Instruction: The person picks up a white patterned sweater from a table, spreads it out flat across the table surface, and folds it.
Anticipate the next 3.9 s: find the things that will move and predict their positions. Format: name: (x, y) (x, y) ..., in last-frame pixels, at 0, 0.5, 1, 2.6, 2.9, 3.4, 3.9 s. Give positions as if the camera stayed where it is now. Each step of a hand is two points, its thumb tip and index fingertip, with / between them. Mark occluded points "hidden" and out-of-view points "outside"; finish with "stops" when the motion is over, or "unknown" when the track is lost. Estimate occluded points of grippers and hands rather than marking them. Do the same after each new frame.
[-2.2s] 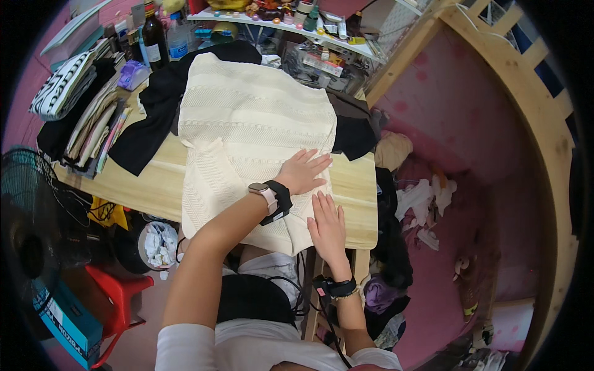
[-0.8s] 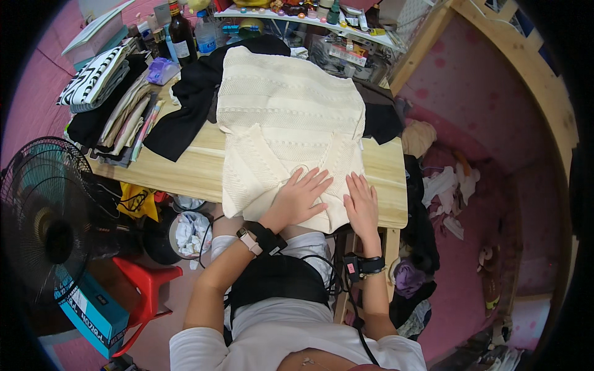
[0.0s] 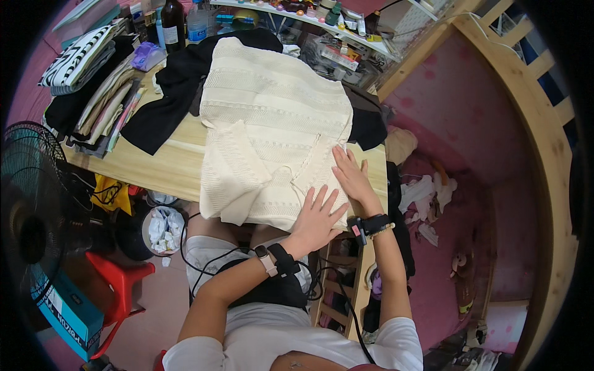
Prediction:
left hand: (340, 230)/(345, 204) (339, 229)/(345, 204) (335, 230)/(343, 206) (324, 209)/(311, 178) (325, 216)/(325, 190) (325, 215)/(324, 194) (324, 214)/(321, 195)
right hand: (333, 169)/(335, 149) (337, 171)/(344, 147) (327, 162)/(328, 140) (329, 158)/(325, 136) (322, 178)/(315, 154) (331, 158)/(327, 138) (318, 189)/(309, 168)

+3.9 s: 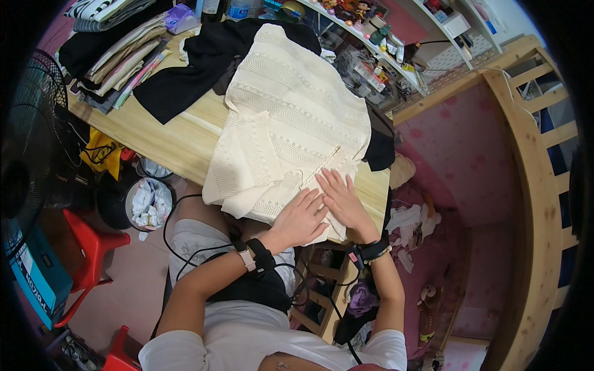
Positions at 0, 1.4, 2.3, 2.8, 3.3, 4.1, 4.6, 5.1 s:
cream-white patterned knit sweater: (289, 134) (291, 136) (289, 136) (290, 136) (289, 135) (289, 135) (300, 140) (299, 141)
left hand: (325, 225)/(326, 206) (325, 220)/(322, 196) (324, 221)/(324, 201) (323, 220)/(325, 199) (323, 220)/(323, 200) (320, 219)/(320, 199) (222, 188)/(237, 170) (203, 194)/(235, 177)
right hand: (324, 199)/(319, 176) (335, 172)/(339, 149) (330, 192)/(330, 168) (336, 178)/(339, 157) (325, 195)/(323, 172) (326, 189)/(326, 167) (331, 235)/(340, 203) (316, 238)/(319, 214)

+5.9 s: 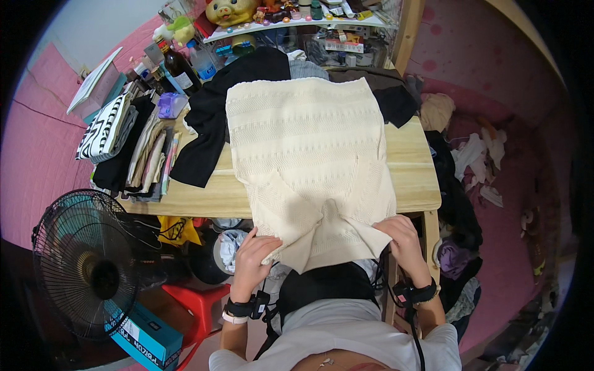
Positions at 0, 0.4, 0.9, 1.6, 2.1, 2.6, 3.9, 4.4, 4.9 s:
cream-white patterned knit sweater: (311, 167) (313, 189) (315, 202) (312, 172) stops
left hand: (270, 254)/(279, 243) (268, 271)/(277, 262) (263, 272)/(269, 261) (251, 183)/(250, 182) (277, 210)/(268, 187) (276, 194)/(267, 170) (292, 185)/(282, 159) (247, 170)/(243, 161) (248, 169)/(247, 169)
right hand: (388, 235)/(380, 226) (400, 253)/(388, 244) (408, 250)/(394, 243) (364, 163)/(361, 156) (368, 196)/(367, 172) (364, 178)/(363, 154) (339, 178)/(341, 156) unknown

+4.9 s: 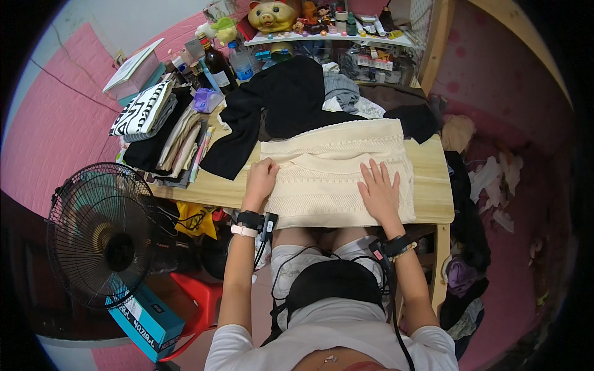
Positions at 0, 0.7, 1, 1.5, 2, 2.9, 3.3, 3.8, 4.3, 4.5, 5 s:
left hand: (276, 169)/(275, 169) (302, 194)/(293, 172) (319, 201)/(310, 178) (319, 200)/(310, 177) (319, 199)/(310, 178) (300, 186)/(290, 166) (298, 168)/(290, 150) (319, 204)/(313, 182) (294, 203)/(280, 186) (315, 189)/(300, 171) (321, 193)/(309, 173)
right hand: (361, 184)/(365, 165) (361, 179)/(364, 160) (346, 203)/(347, 183) (389, 197)/(395, 178) (360, 199)/(361, 179) (383, 185)/(388, 163) (381, 171)/(384, 153) (341, 204)/(338, 184) (397, 205)/(400, 186) (372, 191)/(376, 169) (369, 191)/(369, 176)

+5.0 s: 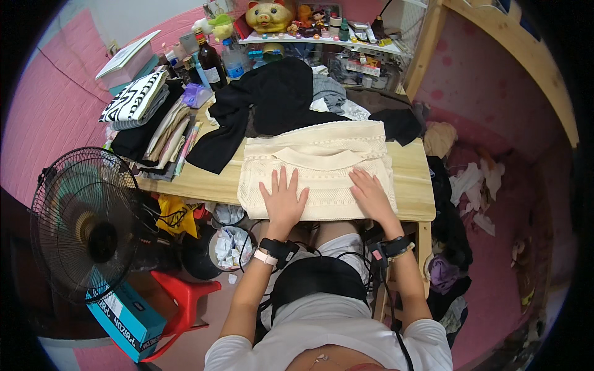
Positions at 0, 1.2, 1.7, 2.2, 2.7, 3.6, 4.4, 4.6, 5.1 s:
left hand: (305, 190)/(294, 170) (285, 188)/(279, 169) (304, 191)/(296, 172) (283, 190)/(272, 172) (312, 186)/(304, 165) (288, 190)/(277, 169) (320, 200)/(315, 178) (321, 199)/(316, 177) (323, 196)/(316, 174)
right hand: (352, 189)/(352, 175) (374, 188)/(373, 170) (343, 197)/(343, 177) (367, 193)/(366, 176) (332, 194)/(335, 173) (370, 184)/(374, 166) (334, 202)/(332, 181) (346, 196)/(345, 177) (359, 185)/(364, 163)

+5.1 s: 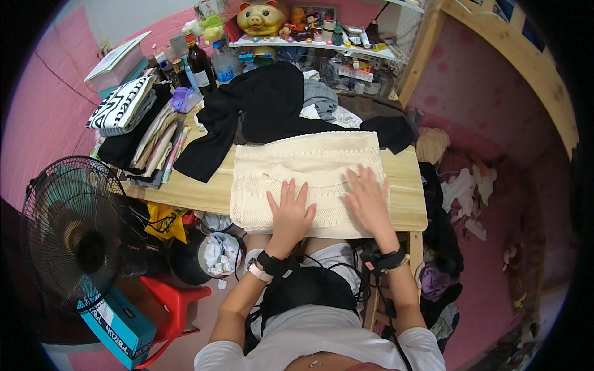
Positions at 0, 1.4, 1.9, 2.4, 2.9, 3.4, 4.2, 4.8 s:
cream-white patterned knit sweater: (310, 185) (308, 183) (305, 184) (302, 184) (305, 188) (307, 212) (310, 191) (304, 188)
left hand: (313, 205)/(306, 183) (308, 199)/(302, 176) (276, 206)/(267, 186) (235, 219)/(224, 205) (248, 232)/(221, 217) (242, 261)/(240, 245) (244, 175)/(236, 173) (251, 171)/(241, 161)
right hand: (350, 195)/(355, 172) (317, 209)/(317, 188) unknown

